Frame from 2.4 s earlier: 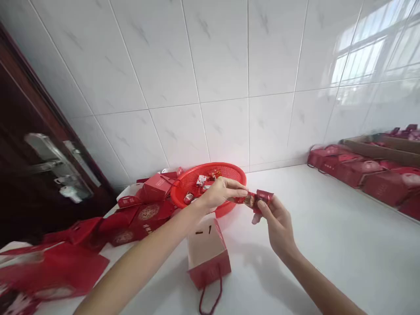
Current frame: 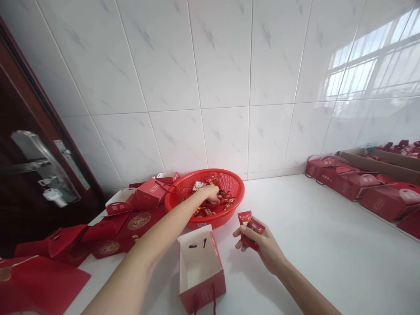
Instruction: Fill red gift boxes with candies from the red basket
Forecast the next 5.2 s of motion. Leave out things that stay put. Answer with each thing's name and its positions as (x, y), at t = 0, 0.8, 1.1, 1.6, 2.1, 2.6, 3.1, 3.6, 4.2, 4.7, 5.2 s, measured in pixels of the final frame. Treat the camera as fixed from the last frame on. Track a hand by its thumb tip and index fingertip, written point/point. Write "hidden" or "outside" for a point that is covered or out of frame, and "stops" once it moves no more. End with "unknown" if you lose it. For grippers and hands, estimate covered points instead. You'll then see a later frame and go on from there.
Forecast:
bunch of red wrapped candies: (250, 229) (250, 230) (257, 223) (259, 221) (260, 225) (259, 225) (260, 225) (258, 225) (257, 226) (258, 225) (256, 230)
maroon candy packet: hidden (222, 186) (243, 193) (242, 211) (244, 206) (245, 213) (247, 214) (246, 215) (244, 215) (244, 215) (241, 221)
small orange-red candy: hidden hidden hidden hidden hidden hidden hidden hidden hidden (225, 185) (209, 207)
left hand: (219, 207)/(216, 201) (225, 188)/(225, 181) (242, 195)/(245, 185) (252, 222)/(254, 216) (250, 210)/(250, 203) (252, 216)/(254, 207) (224, 195)/(226, 194) (225, 207)/(230, 202) (221, 205)/(226, 202) (229, 182)/(227, 189) (211, 197)/(205, 215)
right hand: (241, 224)/(241, 227) (242, 220)/(243, 226) (249, 217)/(248, 215) (247, 218)/(251, 215) (254, 213)/(252, 219) (249, 216)/(247, 216) (249, 216)/(248, 219) (248, 217)/(246, 220) (247, 218)/(247, 222) (248, 218)/(247, 221) (244, 223)/(245, 226)

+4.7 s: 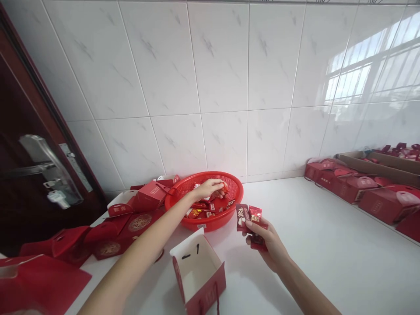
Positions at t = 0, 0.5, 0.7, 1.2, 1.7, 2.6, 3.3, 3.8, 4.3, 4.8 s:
bunch of red wrapped candies: (256, 227) (254, 232) (253, 233) (250, 243) (253, 240) (253, 241) (253, 239) (250, 242) (255, 241) (253, 242)
maroon candy packet: (242, 217) (238, 224) (238, 225) (234, 235) (236, 231) (237, 232) (238, 231) (234, 236) stops
small orange-red candy: (224, 187) (203, 211) (201, 214) (217, 226) (217, 226) (219, 229) (214, 226) (216, 234) stops
left hand: (228, 184)/(226, 191) (209, 199)/(204, 216) (207, 204)/(209, 216) (223, 218)/(231, 221) (230, 231)/(232, 227) (228, 233)/(230, 222) (221, 230)/(223, 225) (226, 241)/(228, 226) (221, 225)/(224, 233) (216, 222)/(219, 231)
right hand: (245, 220)/(245, 223) (242, 225)/(243, 227) (242, 227)/(242, 230) (238, 240)/(239, 246) (240, 237)/(242, 241) (241, 235)/(243, 241) (243, 235)/(243, 238) (238, 238)/(240, 245) stops

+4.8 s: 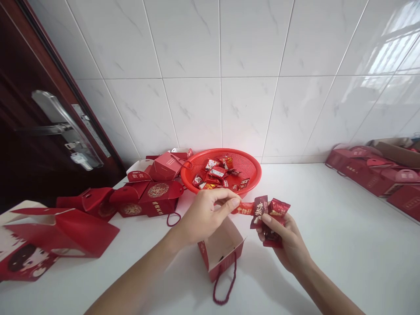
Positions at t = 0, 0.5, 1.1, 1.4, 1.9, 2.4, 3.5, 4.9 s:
red gift box with cord handles: (221, 249) (221, 249) (221, 249) (221, 249) (221, 249) (221, 249) (221, 249) (216, 256)
bunch of red wrapped candies: (276, 221) (274, 222) (253, 199) (264, 184) (243, 195) (243, 196) (242, 186) (204, 250)
maroon candy packet: (259, 212) (257, 215) (221, 206) (217, 231) (217, 252) (217, 252) (217, 252) hidden
small orange-red candy: (244, 208) (208, 242) (208, 242) (208, 242) (208, 242) (208, 242) (208, 242) hidden
left hand: (239, 198)/(241, 207) (219, 225)/(224, 232) (221, 202)/(229, 197) (221, 223)/(234, 219) (236, 207)/(237, 205) (242, 200)/(240, 196) (214, 220)/(212, 233) (195, 272)/(219, 227)
right hand: (262, 214)/(262, 224) (261, 216)/(262, 226) (233, 201)/(234, 197) (244, 181)/(246, 182) (230, 182)/(234, 200) (236, 179)/(232, 199) (242, 174)/(235, 190) (234, 235)/(224, 236)

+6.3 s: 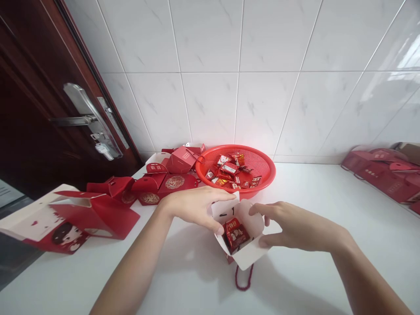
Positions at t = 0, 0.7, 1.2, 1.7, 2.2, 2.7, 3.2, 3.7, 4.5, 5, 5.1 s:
left hand: (225, 237)/(238, 201) (235, 234)/(242, 213) (227, 223)/(225, 210) (228, 223)/(223, 213) (233, 221)/(229, 215) (233, 222)/(232, 213) (233, 220)/(228, 214) (234, 218)/(224, 214) (230, 221)/(224, 212) (206, 200)/(206, 194) (207, 201)/(206, 195)
right hand: (263, 241)/(250, 224) (248, 221)/(240, 203) (248, 225)/(250, 218) (244, 224)/(243, 229) (245, 228)/(244, 231) (247, 219)/(244, 211) (255, 234)/(257, 241) (252, 250)/(255, 249) (286, 221)/(281, 219) (299, 217)/(288, 208) (299, 217)/(288, 208)

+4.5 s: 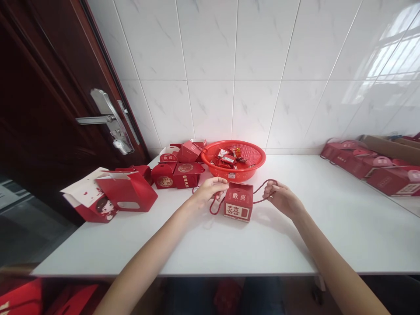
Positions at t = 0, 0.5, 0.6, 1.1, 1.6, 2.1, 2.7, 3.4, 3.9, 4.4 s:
red gift box with cord handles: (238, 202) (243, 199) (242, 201) (244, 205) (248, 200) (258, 197) (262, 192) (255, 183) (244, 189) (272, 178)
left hand: (232, 187)/(227, 185) (215, 172)/(214, 168) (215, 173)/(214, 169) (218, 180)/(222, 171) (246, 184)/(244, 173) (255, 191)/(256, 177) (247, 199)/(246, 188) (257, 215)/(239, 182) (250, 204)/(235, 180) (247, 206)/(237, 184)
right hand: (271, 185)/(269, 187) (280, 182)/(273, 179) (280, 182)/(273, 179) (280, 177)/(274, 174) (257, 179)/(254, 177) (250, 180)/(252, 182) (265, 187)/(261, 179) (258, 171)/(258, 174) (249, 173)/(249, 178) (292, 154)/(290, 158)

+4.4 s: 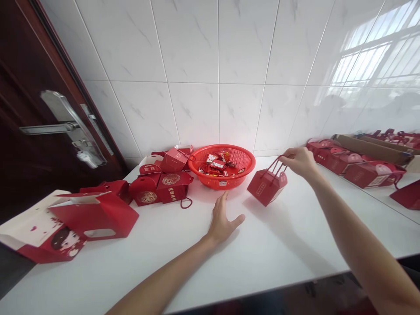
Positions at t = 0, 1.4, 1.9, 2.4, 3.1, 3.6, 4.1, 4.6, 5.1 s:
red gift box with cord handles: (267, 186) (322, 171) stops
tall red gift box with window: (99, 217) (99, 217) (99, 217) (99, 217) (121, 213) (116, 216) (164, 216) (234, 203) (235, 196)
left hand: (242, 215)/(229, 192) (237, 218)/(237, 201) (238, 218)/(238, 203) (118, 173)/(117, 168) (123, 188)/(133, 181) (113, 195)/(123, 186) (170, 181)/(171, 183) (252, 181)/(256, 183) (237, 169)/(238, 170)
right hand: (281, 158)/(280, 161) (317, 145)/(334, 153) (285, 156)/(287, 155) (254, 194)/(254, 198) (255, 193)/(254, 197) (253, 195)/(252, 199) (243, 201)/(242, 198) (240, 213)/(237, 195) (245, 206)/(240, 193)

